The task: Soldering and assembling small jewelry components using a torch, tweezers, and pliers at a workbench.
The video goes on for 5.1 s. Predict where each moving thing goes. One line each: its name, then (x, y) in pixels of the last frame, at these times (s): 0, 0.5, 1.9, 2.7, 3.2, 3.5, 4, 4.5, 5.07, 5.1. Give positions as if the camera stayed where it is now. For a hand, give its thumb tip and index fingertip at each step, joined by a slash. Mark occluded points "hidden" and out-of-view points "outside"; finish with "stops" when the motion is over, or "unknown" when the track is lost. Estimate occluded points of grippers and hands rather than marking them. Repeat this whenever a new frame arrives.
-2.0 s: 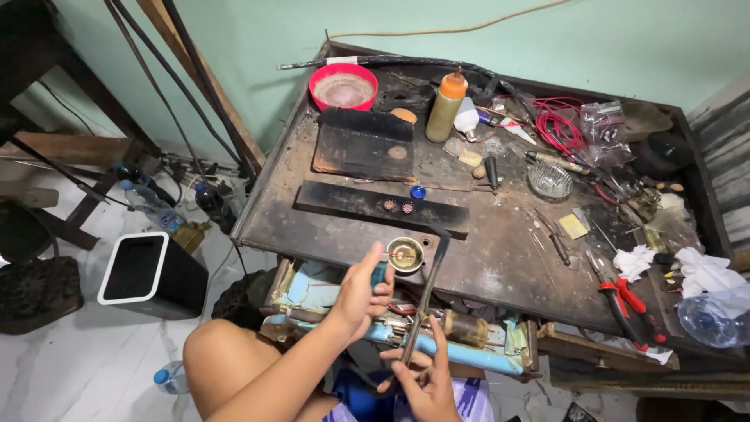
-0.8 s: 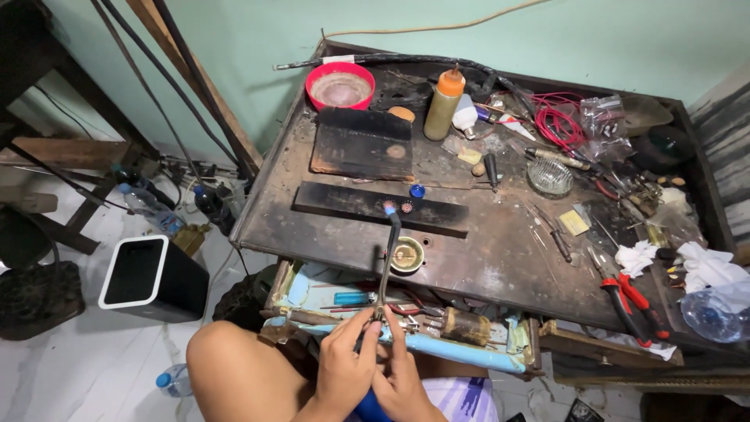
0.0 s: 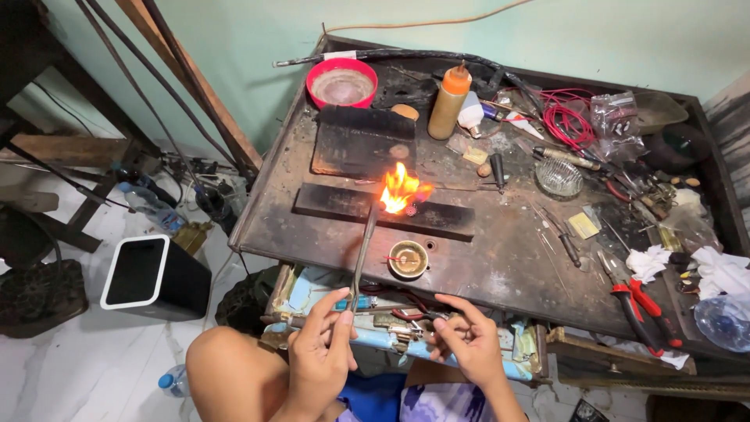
metal gas torch with bent nozzle: (354, 293) (349, 281) (343, 269) stops
left hand: (346, 318)/(347, 292) (342, 301)/(345, 280) (334, 285)/(340, 262) stops
right hand: (437, 321)/(434, 299) (433, 323)/(427, 305) (429, 325)/(425, 311) stops

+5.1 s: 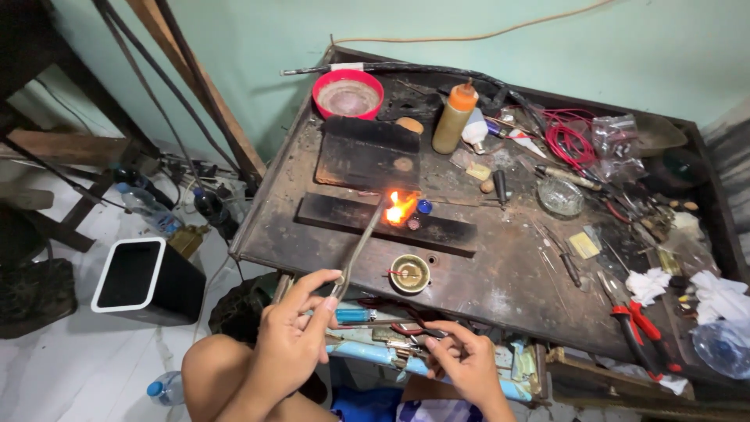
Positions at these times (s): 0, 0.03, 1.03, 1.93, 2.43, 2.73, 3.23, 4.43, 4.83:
metal gas torch with bent nozzle: (342, 282) (343, 282) (346, 292) (356, 299) (349, 312) (315, 288) (342, 312) (356, 316) (329, 299)
left hand: (332, 302)/(340, 278) (332, 303)/(340, 278) (336, 309)/(343, 286) (341, 322)/(350, 299) (341, 336)/(340, 312) (309, 307)/(304, 284) (335, 337)/(334, 312) (347, 338)/(350, 316) (323, 322)/(317, 301)

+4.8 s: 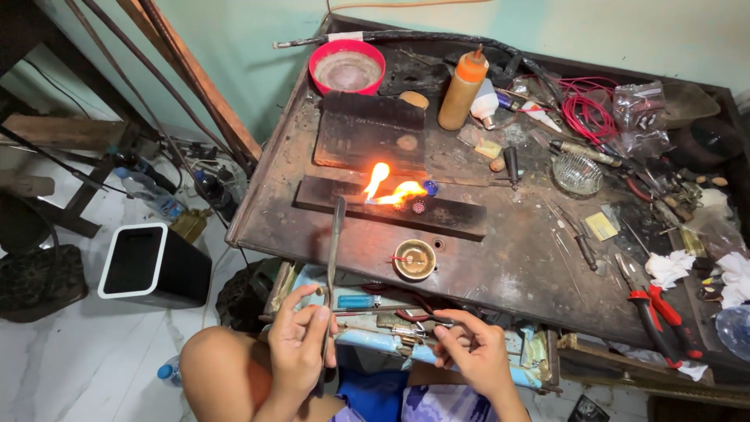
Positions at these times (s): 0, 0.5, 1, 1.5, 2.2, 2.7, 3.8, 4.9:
metal gas torch with bent nozzle: (329, 287) (337, 285) (352, 283) (356, 282) (361, 281) stops
left hand: (323, 312)/(317, 290) (331, 313)/(325, 292) (342, 307)/(345, 280) (346, 306)/(351, 278) (350, 302)/(357, 274) stops

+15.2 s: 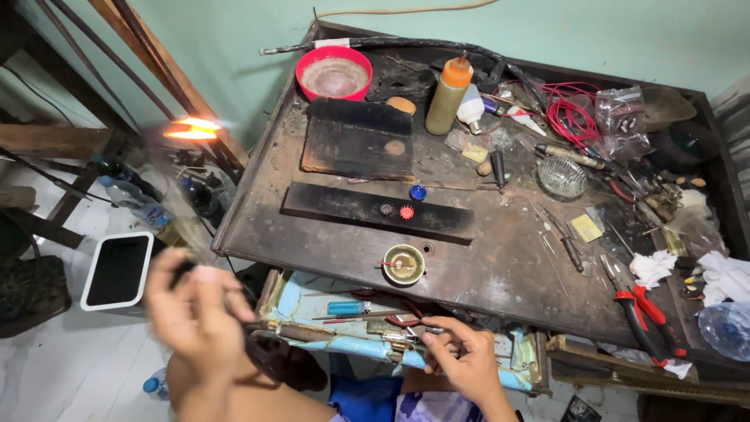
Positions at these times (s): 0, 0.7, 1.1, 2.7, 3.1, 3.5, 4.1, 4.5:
metal gas torch with bent nozzle: (187, 240) (226, 150) hidden hidden hidden hidden hidden hidden
blue-lined wooden tool drawer: (398, 334) (398, 334) (398, 334) (399, 337) (393, 349) (390, 376) (391, 362) (391, 362)
left hand: (206, 271)/(185, 251) (207, 163)/(213, 165) (208, 235)/(208, 228) (164, 389)/(145, 375) (365, 269)/(358, 253) (442, 370)/(422, 367) (443, 341)/(448, 332) (443, 340)/(439, 339)
right hand: (424, 336)/(419, 325) (425, 336)/(423, 331) (426, 338)/(423, 333) (391, 368)/(400, 339) (378, 372)/(393, 351) outside/(382, 397) (447, 343)/(431, 328) (441, 339)/(433, 332)

